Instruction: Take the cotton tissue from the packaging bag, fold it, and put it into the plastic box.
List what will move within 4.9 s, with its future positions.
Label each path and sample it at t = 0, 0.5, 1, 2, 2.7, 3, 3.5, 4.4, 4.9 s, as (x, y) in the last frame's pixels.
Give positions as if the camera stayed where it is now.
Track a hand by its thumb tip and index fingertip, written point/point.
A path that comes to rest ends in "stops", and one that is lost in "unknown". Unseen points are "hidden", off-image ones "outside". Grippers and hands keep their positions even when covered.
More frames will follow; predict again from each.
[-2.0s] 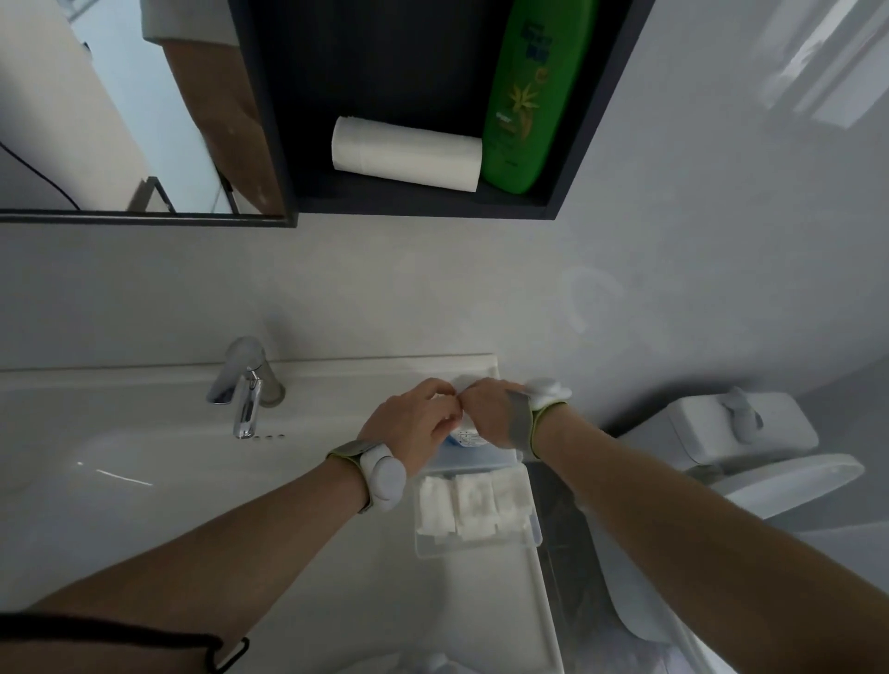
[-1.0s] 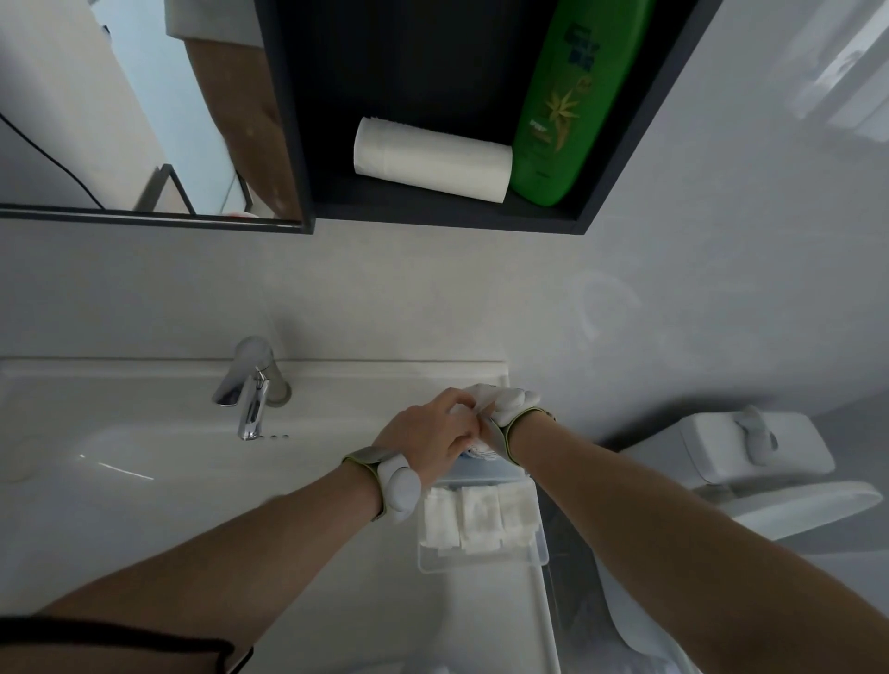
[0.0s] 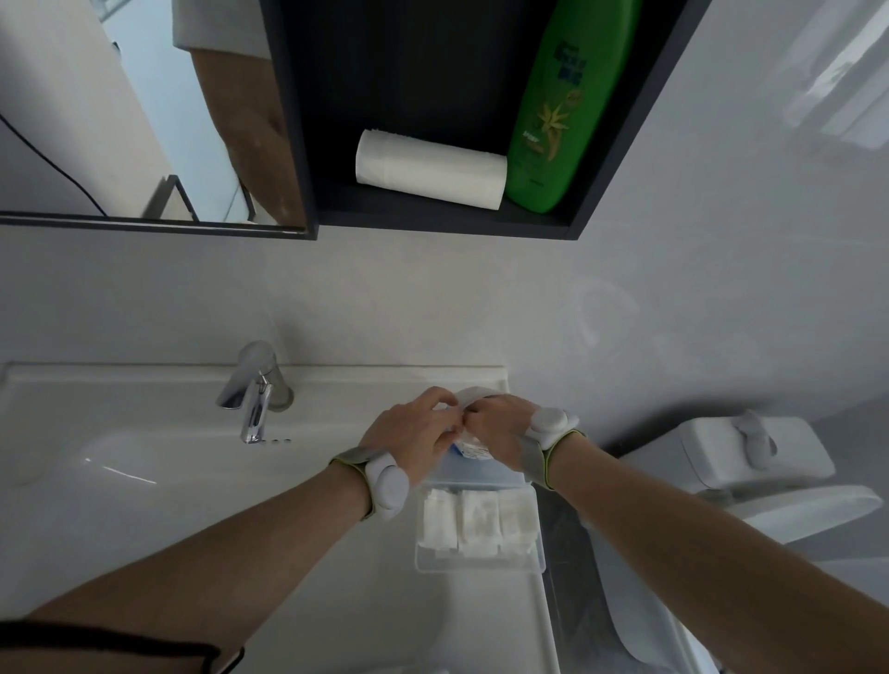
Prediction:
blue and white packaging bag: (472, 439) (475, 430) (483, 425) (492, 425) (492, 425) (493, 425) (494, 426) (474, 446) (479, 448)
white cotton tissue: hidden (476, 399) (510, 398) (446, 518) (441, 519) (435, 519) (436, 519) (446, 521) (446, 521)
left hand: (456, 429)/(455, 431) (454, 424)/(455, 426) (459, 420)/(459, 420) (461, 426)/(461, 421) (460, 424)/(459, 422) (462, 425)/(461, 423) (462, 425)/(462, 425) (468, 434)/(468, 439) (467, 434)/(471, 440)
right hand: (470, 424)/(470, 427) (495, 409)/(485, 401) (533, 385)/(527, 377) (456, 513)/(457, 504) (450, 511)/(463, 505) (434, 527)/(435, 513) (433, 529)/(435, 500) (484, 421)/(482, 417) unknown

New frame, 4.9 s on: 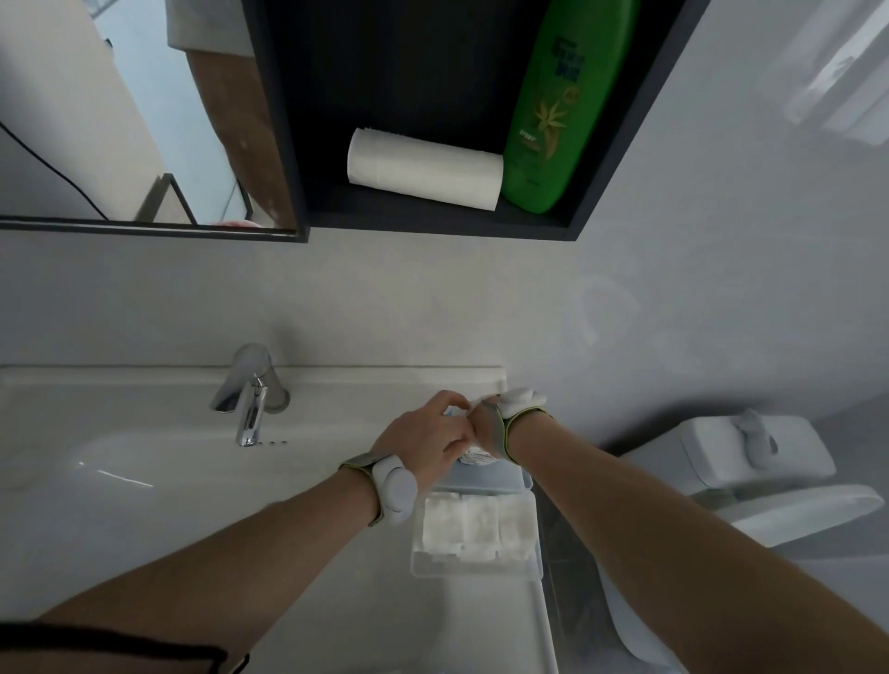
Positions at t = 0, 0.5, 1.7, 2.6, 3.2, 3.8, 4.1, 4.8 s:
blue and white packaging bag: (476, 450) (476, 449) (476, 436) (478, 425) (483, 426) (489, 426) (489, 435) (483, 429)
white cotton tissue: hidden hidden (489, 418) (499, 439) (506, 456) (515, 457) (513, 425) (493, 432)
left hand: (464, 437)/(468, 443) (466, 436)/(466, 440) (463, 424)/(461, 422) (464, 425)/(460, 426) (465, 426)/(463, 424) (471, 427)/(480, 424) (468, 432)/(487, 426) (469, 436)/(486, 431)

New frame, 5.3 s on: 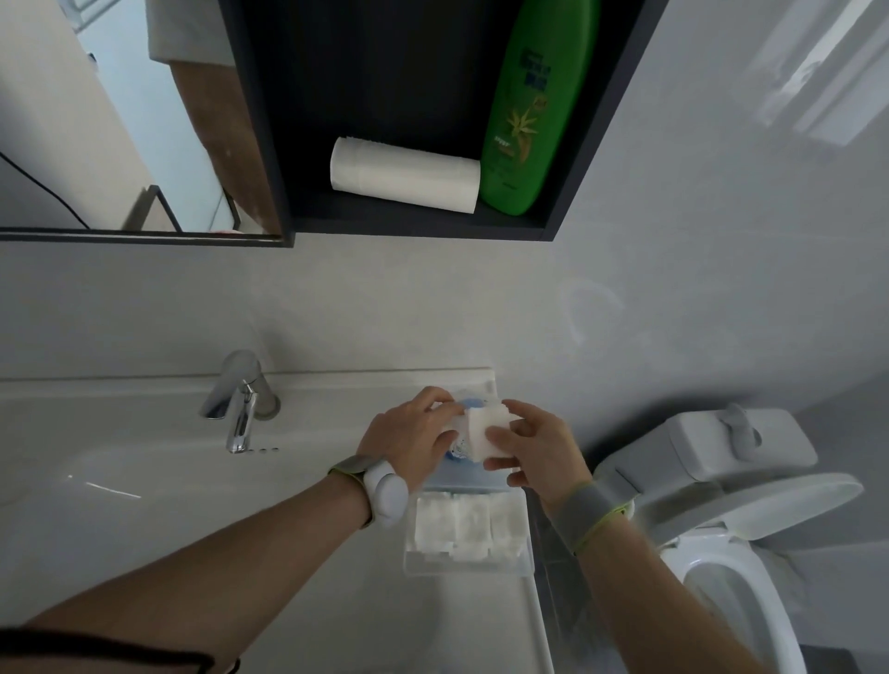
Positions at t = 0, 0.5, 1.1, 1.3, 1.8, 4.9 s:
blue and white packaging bag: (464, 428) (485, 429) (484, 430) (484, 429) (486, 431) (459, 441)
white cotton tissue: (488, 432) (474, 515) (469, 521) (469, 521) (461, 523) (470, 525)
left hand: (453, 426)/(461, 408) (451, 426)/(461, 414) (453, 426)/(459, 416) (451, 427)/(459, 417) (456, 429)/(462, 426) (457, 435)/(459, 397)
right hand: (490, 426)/(500, 401) (481, 501)/(483, 512) (471, 509)/(490, 510) (471, 508)/(481, 495) (457, 520)/(457, 512) unknown

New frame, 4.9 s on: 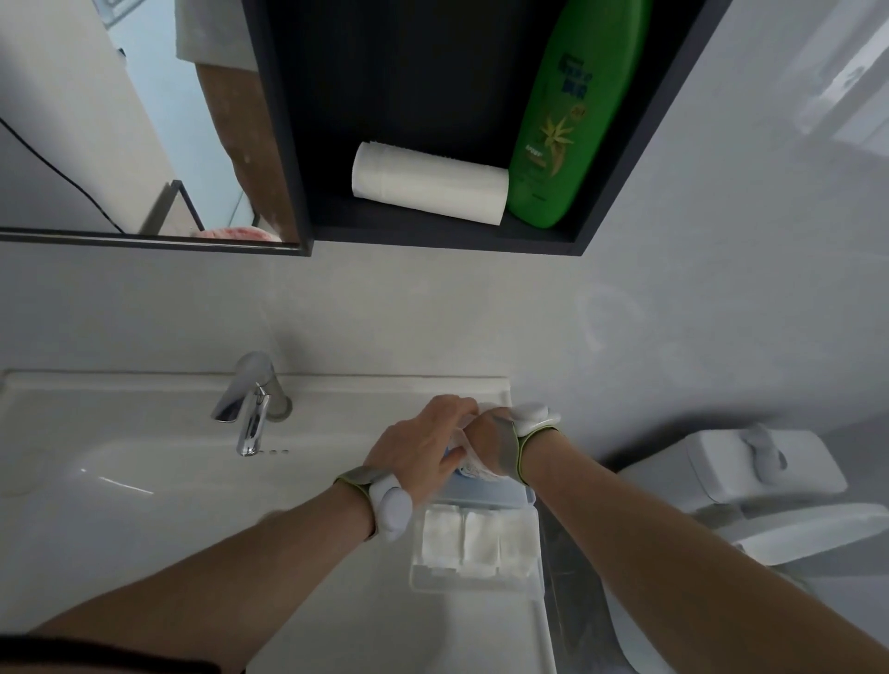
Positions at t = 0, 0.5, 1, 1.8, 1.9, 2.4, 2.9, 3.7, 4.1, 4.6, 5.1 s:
blue and white packaging bag: (472, 456) (479, 462) (479, 459) (503, 458) (503, 458) (493, 447) (505, 450) stops
white cotton tissue: hidden hidden hidden (504, 424) (511, 432) (522, 480) (520, 520) (515, 537) stops
left hand: (470, 450)/(474, 411) (466, 442)/(472, 437) (459, 438)/(470, 429) (461, 434)/(462, 433) (460, 435)/(460, 435) (458, 436)/(455, 438) (458, 437)/(453, 440) (461, 438)/(457, 443) stops

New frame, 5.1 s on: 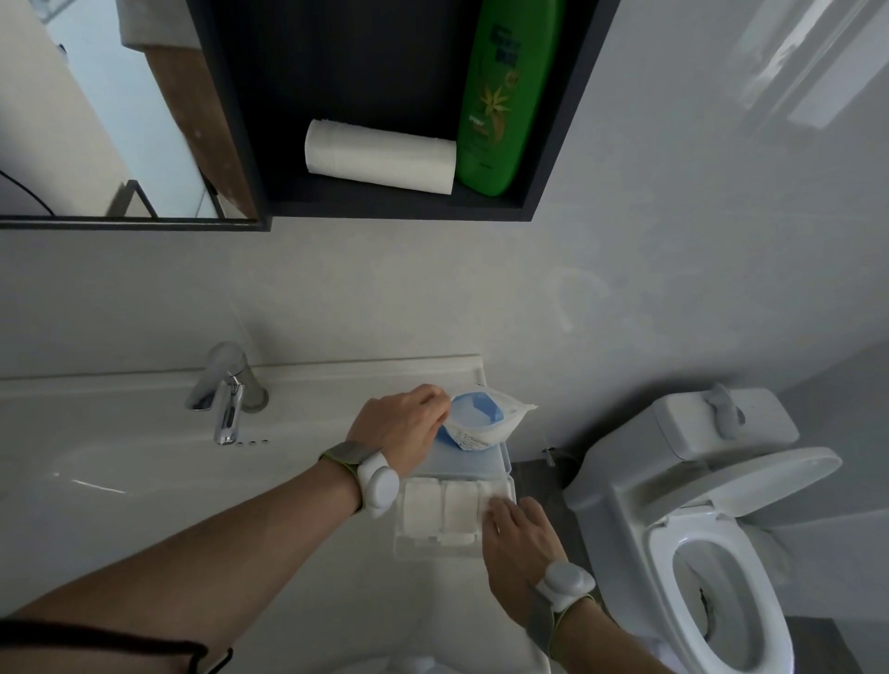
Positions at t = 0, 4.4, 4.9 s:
blue and white packaging bag: (482, 418) hidden (360, 467)

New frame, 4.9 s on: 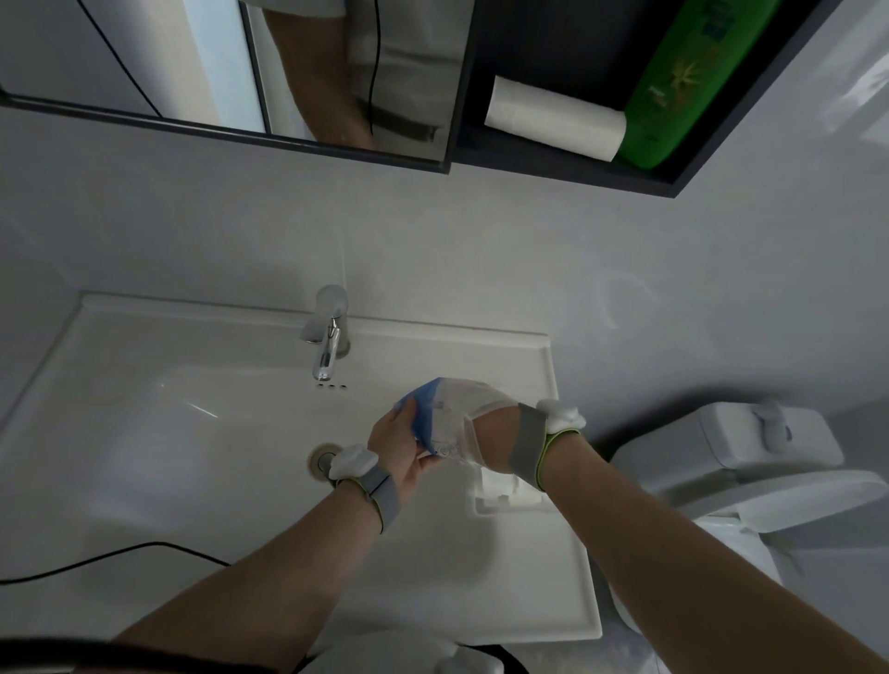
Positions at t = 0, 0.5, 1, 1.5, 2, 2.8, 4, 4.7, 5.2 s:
blue and white packaging bag: (447, 418) (442, 415) (447, 412) (443, 410) (425, 419) stops
white cotton tissue: hidden hidden (494, 390) (548, 406) (530, 443) (506, 459) (514, 473) stops
left hand: (415, 406)/(429, 402) (408, 406)/(419, 403) (410, 407)/(418, 408) (398, 403)/(407, 401) (377, 412)/(389, 409) (369, 416)/(378, 413) (373, 414)/(381, 413) stops

